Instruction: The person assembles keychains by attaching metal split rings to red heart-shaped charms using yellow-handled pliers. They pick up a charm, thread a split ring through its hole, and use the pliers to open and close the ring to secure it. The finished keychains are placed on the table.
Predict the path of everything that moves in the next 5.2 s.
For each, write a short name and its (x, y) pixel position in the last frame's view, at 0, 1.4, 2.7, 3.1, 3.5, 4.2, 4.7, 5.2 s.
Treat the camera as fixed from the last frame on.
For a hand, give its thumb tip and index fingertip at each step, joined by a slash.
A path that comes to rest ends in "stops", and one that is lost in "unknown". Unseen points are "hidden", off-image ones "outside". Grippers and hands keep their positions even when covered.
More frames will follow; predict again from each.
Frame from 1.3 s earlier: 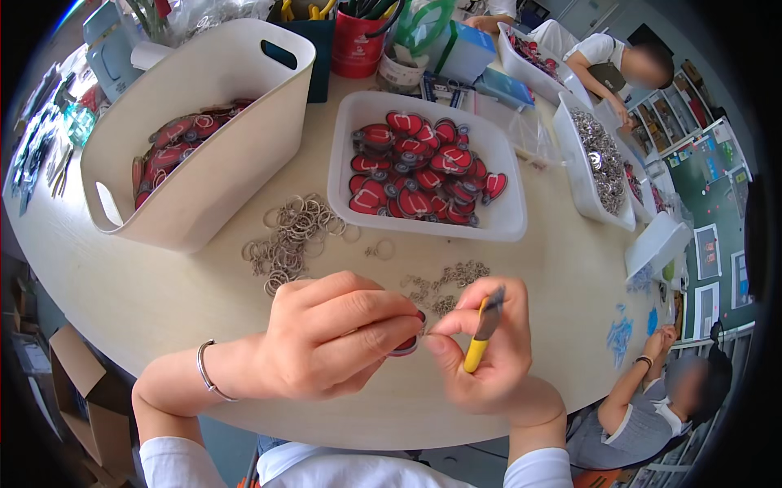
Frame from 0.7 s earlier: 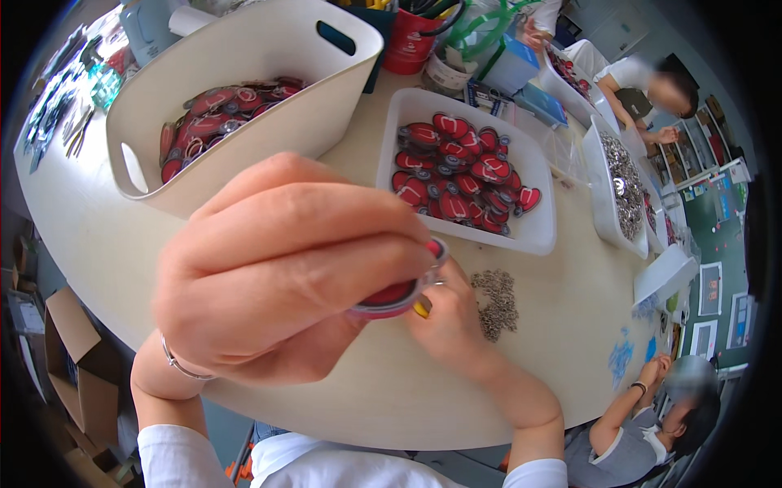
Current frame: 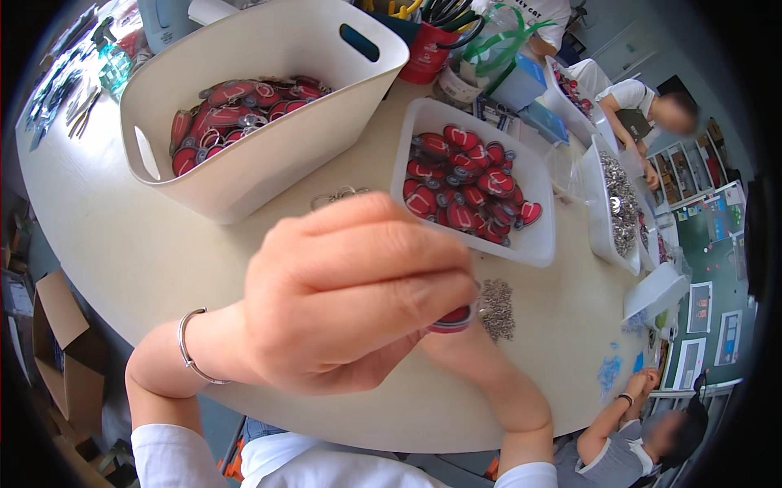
yellow-handled pliers: hidden (552, 305) (569, 308) (572, 301) (563, 323) (495, 331) (498, 330) (475, 340)
red heart-shaped charm: (452, 317) (452, 335) (458, 342) (456, 345) (443, 336) (426, 315) (423, 315) (420, 312)
metal key ring with chain: hidden (495, 347) (508, 352) (513, 344) hidden hidden hidden hidden
left hand: (423, 294)/(460, 288) (445, 339)/(462, 327) (452, 346)/(469, 333) (446, 345)/(465, 334) (417, 312)/(454, 310) (395, 291)/(443, 289) (377, 290)/(440, 293) (382, 298)/(434, 285)
right hand: (394, 312)/(402, 296) (495, 381)/(497, 354) (507, 391)/(507, 355) (515, 381)/(512, 349) (515, 392)/(534, 332) (471, 349)/(520, 346) (471, 356)/(515, 350) (448, 347)/(487, 355)

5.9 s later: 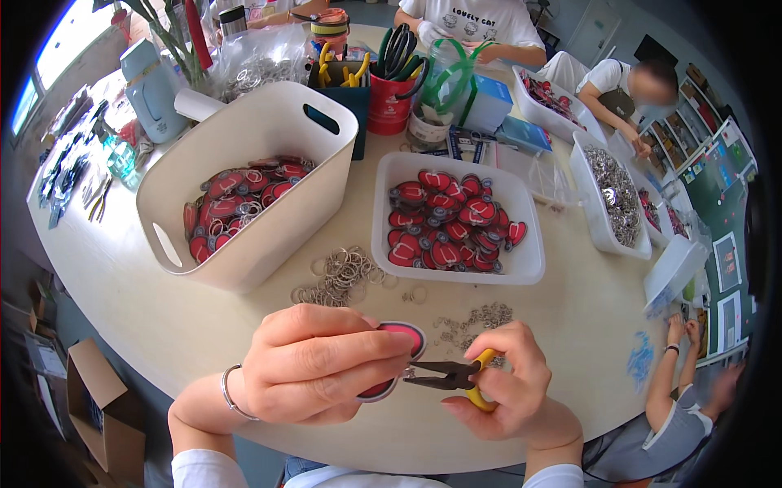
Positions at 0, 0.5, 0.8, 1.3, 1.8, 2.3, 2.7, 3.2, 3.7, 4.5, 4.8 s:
yellow-handled pliers: (461, 376) (455, 386) (449, 393) (442, 395) (435, 393) (442, 374) (471, 324) (466, 241) (448, 226) (455, 323) (419, 332)
red heart-shaped charm: (391, 356) (392, 365) (391, 370) (386, 373) (378, 370) (388, 347) (352, 264) (210, 204) hidden hidden hidden
red heart-shaped charm: hidden hidden hidden hidden hidden hidden hidden hidden hidden (384, 253) (349, 236)
left hand: (359, 362)/(387, 363) (356, 366)/(392, 367) (363, 370)/(388, 372) (368, 373)/(384, 381) (359, 375)/(375, 376) (358, 346)/(382, 352) (332, 285)/(344, 271) (213, 212)/(206, 199) (364, 268)/(364, 248) (380, 260)/(385, 254) (343, 251)/(349, 230)
right hand: (435, 403)/(469, 391) (432, 404)/(467, 398) (432, 404)/(469, 402) (427, 401)/(459, 402) (426, 400)/(452, 400) (425, 397)/(463, 394) (438, 364)/(454, 336) (451, 264)/(475, 253) (430, 254)/(452, 236) (442, 345)/(452, 338) (430, 348)/(433, 343)

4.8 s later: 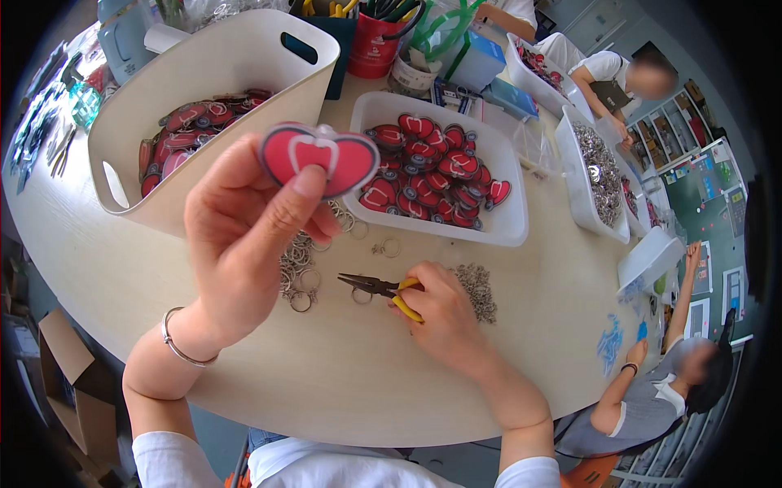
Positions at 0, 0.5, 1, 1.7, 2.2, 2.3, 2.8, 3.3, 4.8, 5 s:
yellow-handled pliers: (389, 289) (464, 272) (483, 278) (464, 291) (473, 303) (477, 300) (467, 269) (391, 302) (543, 293) (547, 296)
red heart-shaped charm: (319, 159) (396, 268) (409, 315) (416, 307) (418, 312) (419, 312) (395, 270) (388, 263) (430, 338) (430, 338)
left hand: (311, 175)/(320, 153) (399, 283)/(408, 259) (412, 325)/(428, 306) (396, 320)/(413, 300) (393, 326)/(415, 306) (394, 325)/(415, 304) (375, 281)/(385, 264) (368, 273)/(375, 252) (422, 344)/(437, 329) (422, 343)/(436, 328)
right hand: (400, 308)/(404, 303) (439, 304)/(452, 296) (442, 313)/(448, 308) (423, 317)/(437, 309) (428, 323)/(444, 315) (427, 320)/(439, 312) (418, 295)/(429, 287) (367, 307)/(383, 281) (469, 341)/(485, 326) (472, 345)/(487, 326)

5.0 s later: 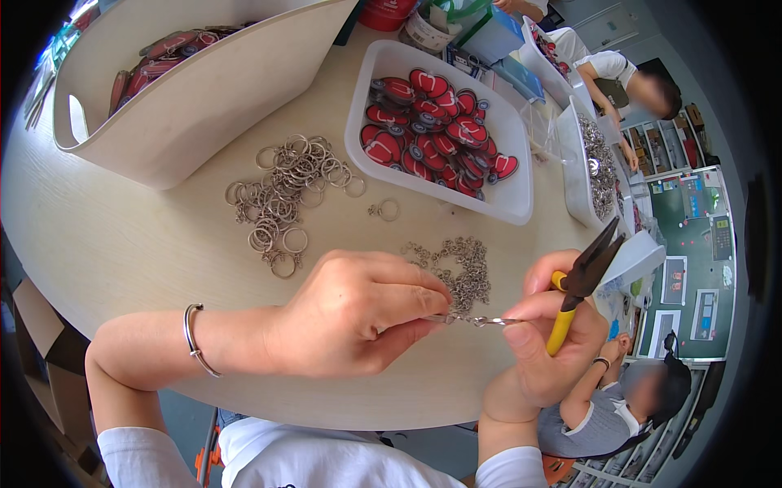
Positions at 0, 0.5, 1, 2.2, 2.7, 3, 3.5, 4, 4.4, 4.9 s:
yellow-handled pliers: (577, 285) (566, 314) (493, 317) (477, 340) (477, 340) (467, 345) (465, 361) (462, 358) stops
red heart-shaped charm: (436, 318) (438, 308) (440, 284) (439, 268) (435, 282) (421, 299) (421, 302) (416, 309) (414, 311) (412, 316)
metal key ring with chain: (502, 321) (491, 332) hidden hidden hidden hidden hidden (408, 372) (406, 375) hidden
left hand: (425, 324)/(445, 309) (421, 310)/(449, 294) (394, 281)/(438, 279) (358, 272)/(429, 281) (350, 294)/(422, 301) (334, 302)/(398, 320) (348, 303)/(407, 320) (372, 312)/(405, 331) (347, 308)/(395, 332) (369, 316)/(402, 338)
right hand: (495, 333)/(506, 311) (498, 369)/(519, 323) (454, 368)/(504, 335) (444, 360)/(488, 359) (441, 380)/(482, 360) (437, 387)/(477, 367) (446, 356)/(493, 376) (431, 399)/(482, 378) (433, 372)/(484, 381) (425, 406)/(482, 385)

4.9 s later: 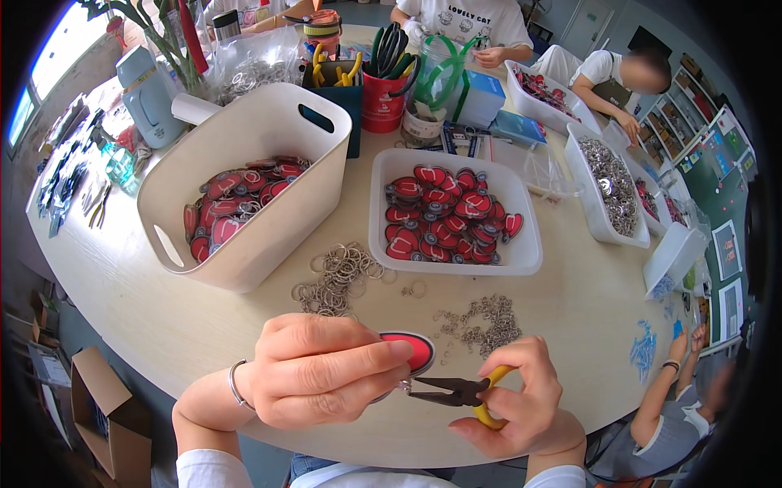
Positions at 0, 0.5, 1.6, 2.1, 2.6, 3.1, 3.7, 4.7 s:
yellow-handled pliers: (468, 392) (462, 397) (459, 404) (458, 404) (481, 262) (550, 231) (537, 238) (540, 232)
red heart-shaped charm: (404, 356) (406, 359) (401, 360) (404, 363) (185, 183) hidden hidden hidden
translucent plastic tray of charms: (456, 213) (456, 213) (456, 213) (456, 213) (456, 213) (458, 213) (460, 199) (462, 180)
left hand: (382, 359)/(394, 367) (383, 363)/(393, 372) (379, 369)/(386, 381) (380, 368)/(387, 376) (191, 186)/(186, 168) (399, 210)/(409, 177) (386, 160)/(374, 125) (448, 381)/(471, 353)
right hand: (444, 428)/(491, 410) (436, 422)/(482, 411) (437, 428)/(484, 415) (440, 416)/(485, 415) (462, 288)/(467, 272) (523, 244)/(532, 243) (516, 246)/(528, 250) (515, 237)/(527, 249)

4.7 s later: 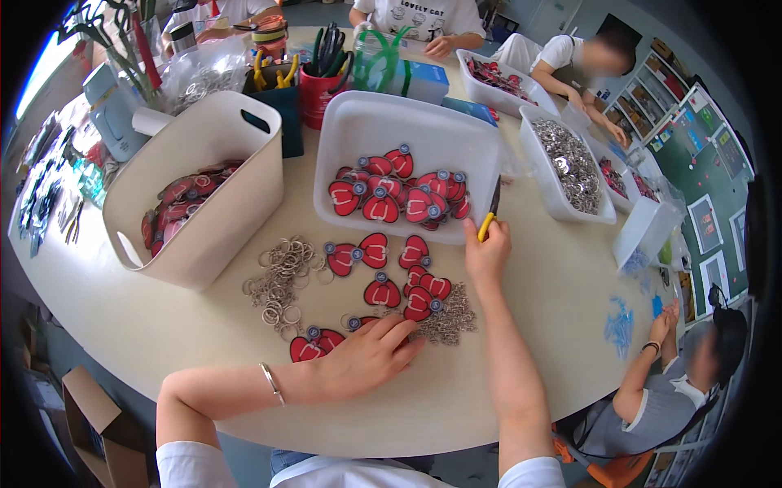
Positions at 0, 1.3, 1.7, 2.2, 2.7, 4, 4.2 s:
yellow-handled pliers: (491, 213) (495, 214) (494, 214) (479, 230) (391, 270) (387, 290) (384, 275)
red heart-shaped charm: (365, 323) (365, 323) (365, 323) (371, 332) (369, 309) (330, 306) (333, 316)
bunch of red heart charms: (424, 293) (428, 291) (415, 253) (407, 242) stops
left hand: (403, 368)/(423, 339) (417, 301)/(432, 269) (417, 251)/(413, 232) (368, 318)/(371, 282) (364, 323)/(356, 300) (331, 310)/(334, 307) (331, 319)/(330, 309)
right hand: (464, 221)/(479, 232) (474, 216)/(474, 229) (472, 215)/(473, 229) (446, 232)/(456, 239) (391, 310)/(391, 279) (400, 311)/(404, 301) (388, 311)/(389, 300)

